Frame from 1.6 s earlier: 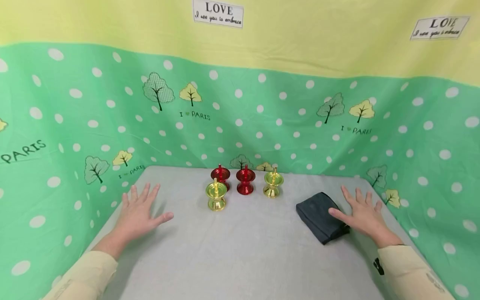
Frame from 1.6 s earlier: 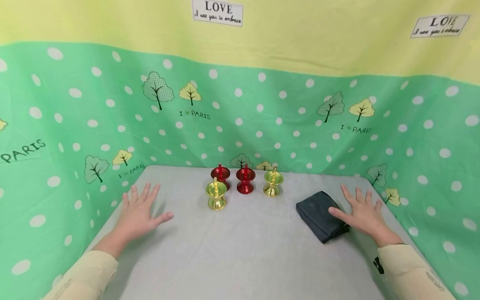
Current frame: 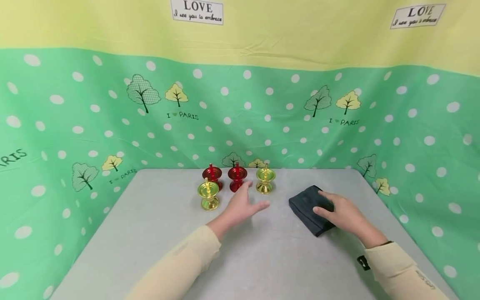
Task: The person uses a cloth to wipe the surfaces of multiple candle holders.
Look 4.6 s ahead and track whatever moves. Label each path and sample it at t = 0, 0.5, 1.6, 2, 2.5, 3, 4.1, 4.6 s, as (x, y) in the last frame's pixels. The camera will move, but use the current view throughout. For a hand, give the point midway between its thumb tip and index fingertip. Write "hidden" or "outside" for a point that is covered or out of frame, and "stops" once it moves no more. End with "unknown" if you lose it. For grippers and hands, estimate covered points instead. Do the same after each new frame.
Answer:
gold candle holder: (265, 180) (265, 180) (267, 184) (251, 200) (236, 208) (225, 211) (226, 217) (233, 216)
dark gray cloth: (313, 210) (313, 210) (313, 210) (313, 210) (310, 212) (294, 202) (244, 212) (248, 215)
left hand: (257, 192) (261, 173) (267, 178) (253, 194) (239, 204) (229, 205) (237, 222) (240, 221)
right hand: (314, 202) (309, 200) (303, 200) (306, 201) (308, 199) (292, 191) (236, 220) (243, 219)

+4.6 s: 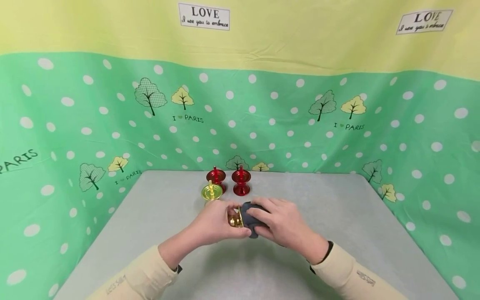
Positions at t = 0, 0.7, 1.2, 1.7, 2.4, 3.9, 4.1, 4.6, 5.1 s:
gold candle holder: (237, 218) (233, 211) (236, 213) (237, 212) (240, 213) (238, 207) (236, 210) (240, 203) (238, 208)
dark gray cloth: (253, 217) (291, 219) (260, 227) (261, 226) (262, 219) (257, 212) (256, 213) (257, 208) (261, 214)
left hand: (244, 223) (234, 202) (243, 202) (244, 200) (246, 200) (242, 200) (240, 205) (243, 198) (242, 204)
right hand: (247, 222) (288, 195) (253, 215) (251, 218) (257, 212) (250, 211) (249, 213) (251, 205) (254, 210)

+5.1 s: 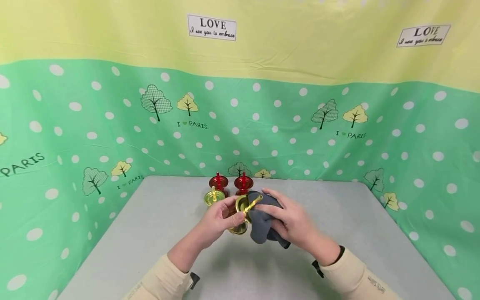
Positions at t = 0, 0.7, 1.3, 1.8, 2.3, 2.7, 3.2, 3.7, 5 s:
gold candle holder: (242, 213) (244, 215) (242, 220) (241, 221) (243, 235) (248, 245) (243, 227) (243, 225) (244, 233)
dark gray cloth: (265, 219) (278, 219) (261, 226) (261, 228) (265, 231) (269, 217) (282, 221) (265, 228) (278, 208)
left hand: (246, 209) (242, 211) (244, 209) (246, 214) (246, 231) (249, 241) (236, 223) (243, 216) (243, 215)
right hand: (258, 215) (273, 208) (258, 222) (253, 225) (261, 229) (265, 214) (276, 213) (261, 225) (273, 203)

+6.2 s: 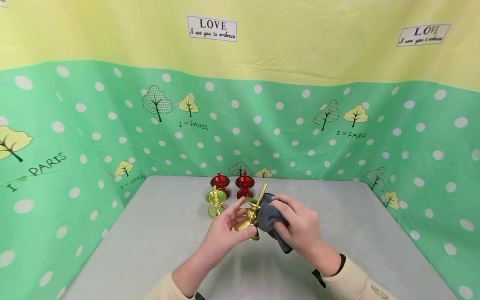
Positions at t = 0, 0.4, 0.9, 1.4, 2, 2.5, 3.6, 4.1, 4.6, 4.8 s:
gold candle holder: (251, 215) (252, 205) (249, 208) (246, 199) (249, 199) (248, 199) (248, 196) (247, 195) (242, 194) (250, 196)
dark gray cloth: (272, 220) (273, 208) (268, 207) (270, 203) (271, 214) (264, 219) (269, 212) (267, 211) (261, 211) (273, 217)
left hand: (250, 212) (251, 212) (249, 214) (241, 206) (243, 206) (245, 207) (243, 200) (246, 203) (244, 201) (247, 203)
right hand: (269, 210) (268, 204) (263, 209) (268, 201) (268, 204) (259, 206) (266, 198) (263, 198) (259, 198) (263, 199)

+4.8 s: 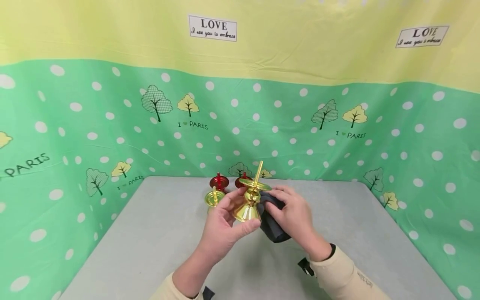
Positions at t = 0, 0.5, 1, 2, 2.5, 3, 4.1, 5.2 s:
right hand: (264, 199) (268, 200) (264, 201) (265, 202) (269, 203) (266, 204) (264, 204) (264, 211)

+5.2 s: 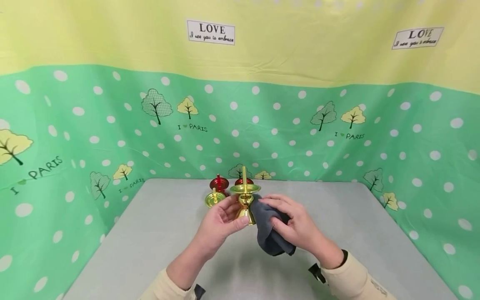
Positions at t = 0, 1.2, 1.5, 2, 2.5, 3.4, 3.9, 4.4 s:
gold candle holder: (245, 200) (239, 207) (238, 209) (242, 214) (237, 208) (239, 209) stops
dark gray cloth: (271, 227) (268, 227) (269, 229) (266, 235) (269, 231) (263, 232) (270, 235) (259, 238)
right hand: (262, 212) (259, 218) (260, 219) (258, 227) (261, 220) (255, 224) (261, 222) (252, 233)

